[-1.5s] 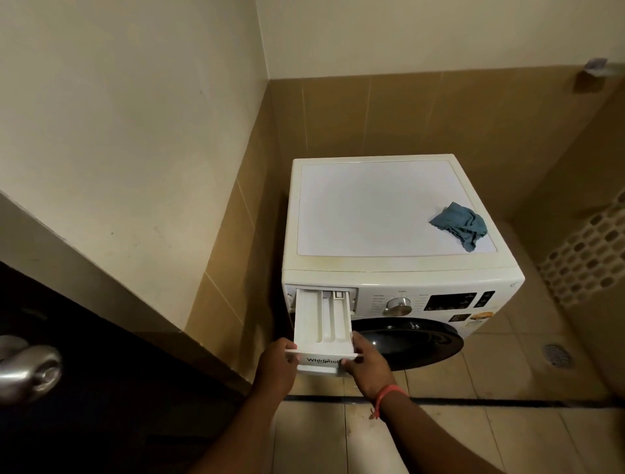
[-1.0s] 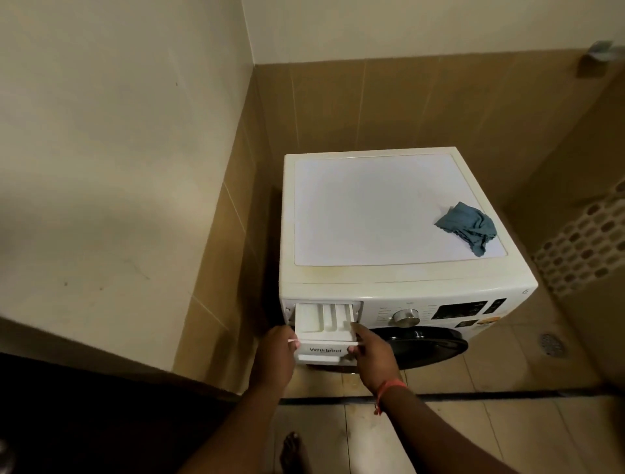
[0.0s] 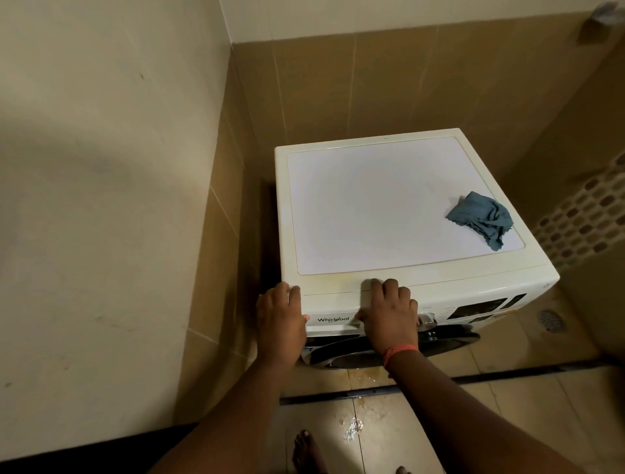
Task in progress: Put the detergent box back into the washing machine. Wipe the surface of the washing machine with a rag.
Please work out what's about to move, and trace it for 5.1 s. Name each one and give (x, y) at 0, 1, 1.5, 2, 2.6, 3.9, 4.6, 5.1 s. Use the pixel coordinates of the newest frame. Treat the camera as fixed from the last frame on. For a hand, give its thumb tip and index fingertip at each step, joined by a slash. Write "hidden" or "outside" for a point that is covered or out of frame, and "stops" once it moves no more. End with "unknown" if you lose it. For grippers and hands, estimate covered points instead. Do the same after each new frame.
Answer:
white detergent drawer: (333, 322) (337, 343) (339, 360) (341, 365) (329, 323) stops
blue rag: (482, 218) (482, 218) (482, 218) (482, 218) (482, 218) (480, 217) (540, 242) (611, 262)
left hand: (307, 320)/(295, 294) (309, 347)/(307, 357) (312, 382)/(293, 388) (311, 400)/(291, 345) (301, 322)/(303, 269) (461, 248)/(448, 235) (522, 218)/(514, 217) (566, 233)/(563, 232)
right hand: (365, 320)/(376, 292) (356, 344)/(366, 363) (370, 386)/(393, 388) (379, 407)/(392, 347) (360, 317)/(351, 268) (484, 206)/(480, 194) (543, 231)/(507, 218) outside/(591, 226)

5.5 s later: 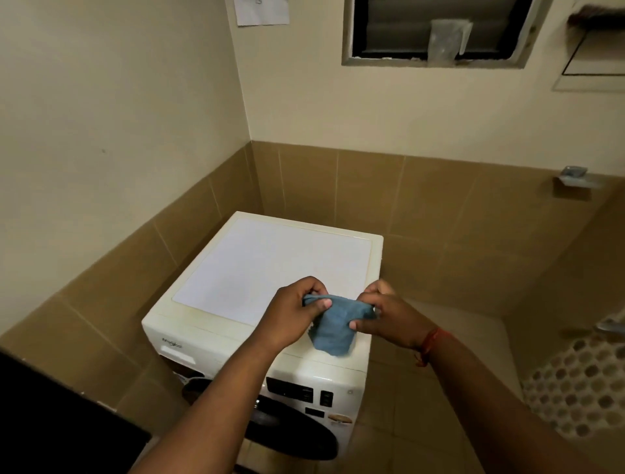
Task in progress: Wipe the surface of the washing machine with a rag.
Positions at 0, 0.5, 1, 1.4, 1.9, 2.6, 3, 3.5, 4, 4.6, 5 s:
blue rag: (337, 323) (338, 322) (306, 311) (329, 337) (326, 339) (328, 340) (313, 343) (353, 311) (358, 295) (360, 273) (366, 247)
left hand: (326, 301)/(323, 302) (314, 302)/(311, 312) (301, 302)/(301, 305) (309, 340)/(307, 347) (270, 328)/(256, 325) (295, 354)/(264, 361) (299, 368)/(268, 378) (308, 353)/(277, 358) (319, 334)/(288, 335) (333, 299)/(305, 296) (336, 287)/(309, 281)
right hand: (350, 325)/(355, 317) (354, 297)/(356, 298) (309, 317)/(307, 308) (327, 322)/(331, 314) (302, 365)/(296, 339) (331, 366)/(308, 351) (314, 373)/(290, 356) (348, 332)/(330, 315) (352, 313)/(337, 300) (360, 286)/(345, 278) (359, 255)/(348, 246)

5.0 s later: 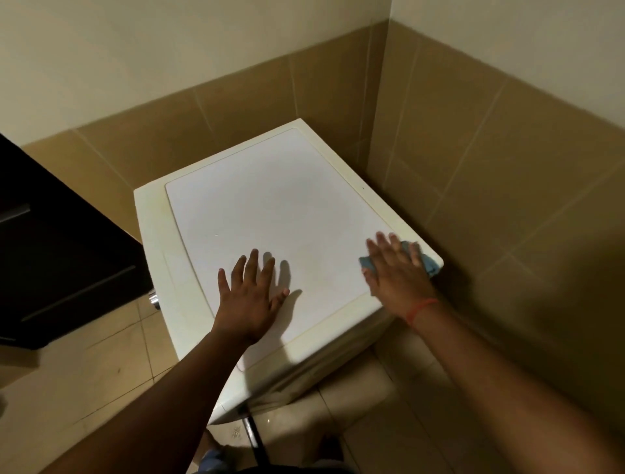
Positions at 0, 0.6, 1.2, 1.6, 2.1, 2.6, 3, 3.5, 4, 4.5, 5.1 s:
blue rag: (402, 261) (399, 263) (313, 330) (262, 371) (196, 331) (195, 349) (198, 354) (173, 300) (179, 282) (230, 262) (247, 264)
left hand: (284, 288)/(267, 256) (270, 284)/(253, 256) (218, 300)/(200, 272) (191, 320)/(171, 291) (156, 343)/(134, 315) (137, 361)/(114, 335) (135, 334)/(117, 310) (124, 289)/(118, 266) (144, 290)/(132, 271) (179, 292)/(157, 271) (203, 289)/(183, 266)
right hand: (369, 268)/(373, 244) (358, 266)/(369, 242) (267, 346)/(284, 308) (256, 374)/(261, 334) (172, 345)/(178, 305) (187, 349)/(191, 311) (194, 356)/(205, 318) (170, 300)/(183, 271) (177, 279)/(190, 252) (228, 259)/(238, 235) (244, 263)/(253, 239)

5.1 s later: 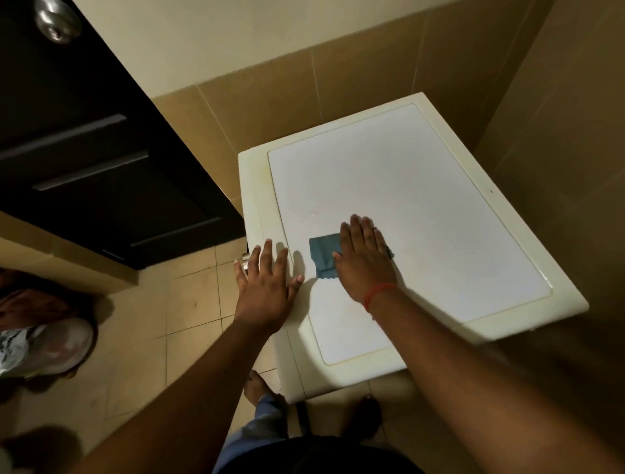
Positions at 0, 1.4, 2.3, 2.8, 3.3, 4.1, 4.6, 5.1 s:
blue rag: (342, 254) (483, 230) (466, 215) (330, 294) (265, 225) (318, 211) (369, 223) (449, 198)
left hand: (300, 274)/(282, 245) (337, 244)/(318, 217) (321, 244)/(303, 216) (270, 251)/(250, 226) (229, 248)/(214, 229) (247, 233)/(235, 212) (302, 230)/(287, 206) (328, 224)/(313, 199)
right hand: (340, 254)/(351, 228) (488, 230)/(504, 214) (445, 225)/(456, 208) (312, 319)/(303, 286) (244, 250)/(238, 222) (326, 224)/(301, 215) (378, 231)/(351, 228) (471, 221)/(432, 201)

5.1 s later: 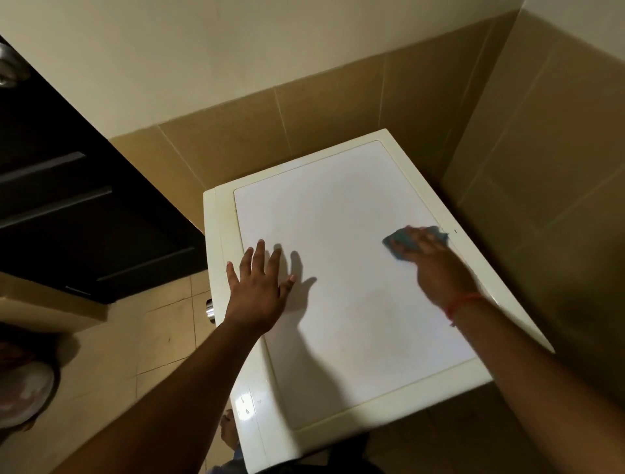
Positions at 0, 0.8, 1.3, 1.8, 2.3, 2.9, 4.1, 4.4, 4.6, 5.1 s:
blue rag: (414, 240) (416, 235) (345, 247) (253, 263) (227, 278) (229, 297) (245, 349) (248, 414) (238, 377) (239, 370)
left hand: (290, 274)/(276, 246) (300, 283)/(287, 254) (244, 293)/(227, 267) (211, 309)/(195, 285) (179, 293)/(173, 270) (177, 293)/(190, 263) (251, 286)/(285, 266) (248, 297)/(287, 278) (249, 300)/(285, 282) (256, 294)/(282, 276)
right hand: (436, 263)/(397, 242) (432, 258)/(398, 233) (354, 267)/(326, 248) (267, 282)/(229, 260) (235, 300)/(201, 272) (220, 320)/(209, 283) (230, 331)/(257, 317) (243, 380)/(276, 384) (224, 358)/(254, 346) (219, 353)/(250, 342)

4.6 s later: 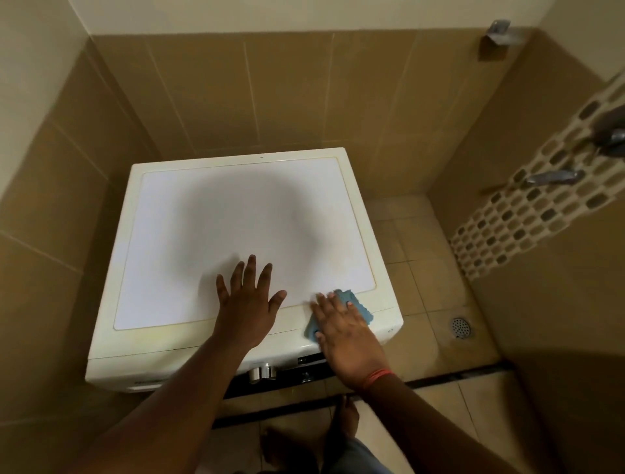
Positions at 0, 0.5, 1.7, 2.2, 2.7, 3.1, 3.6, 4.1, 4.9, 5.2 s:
blue rag: (340, 313) (334, 316) (308, 308) (315, 298) (347, 252) (354, 248) (327, 263) (335, 236) (284, 266) (308, 253)
left hand: (282, 289)/(266, 269) (279, 279)/(259, 274) (265, 263)/(250, 249) (262, 259)/(254, 244) (257, 257)/(240, 248) (281, 255)/(262, 249) (271, 271)/(249, 267) (236, 282)/(215, 272) (182, 288)/(177, 267) (198, 281)/(189, 258)
right hand: (322, 330)/(318, 298) (317, 339)/(312, 305) (293, 329)/(290, 298) (302, 314)/(302, 284) (335, 263)/(337, 240) (335, 259)/(334, 235) (320, 284)/(305, 262) (317, 247)/(318, 225) (257, 271)/(270, 250) (285, 256)/(296, 235)

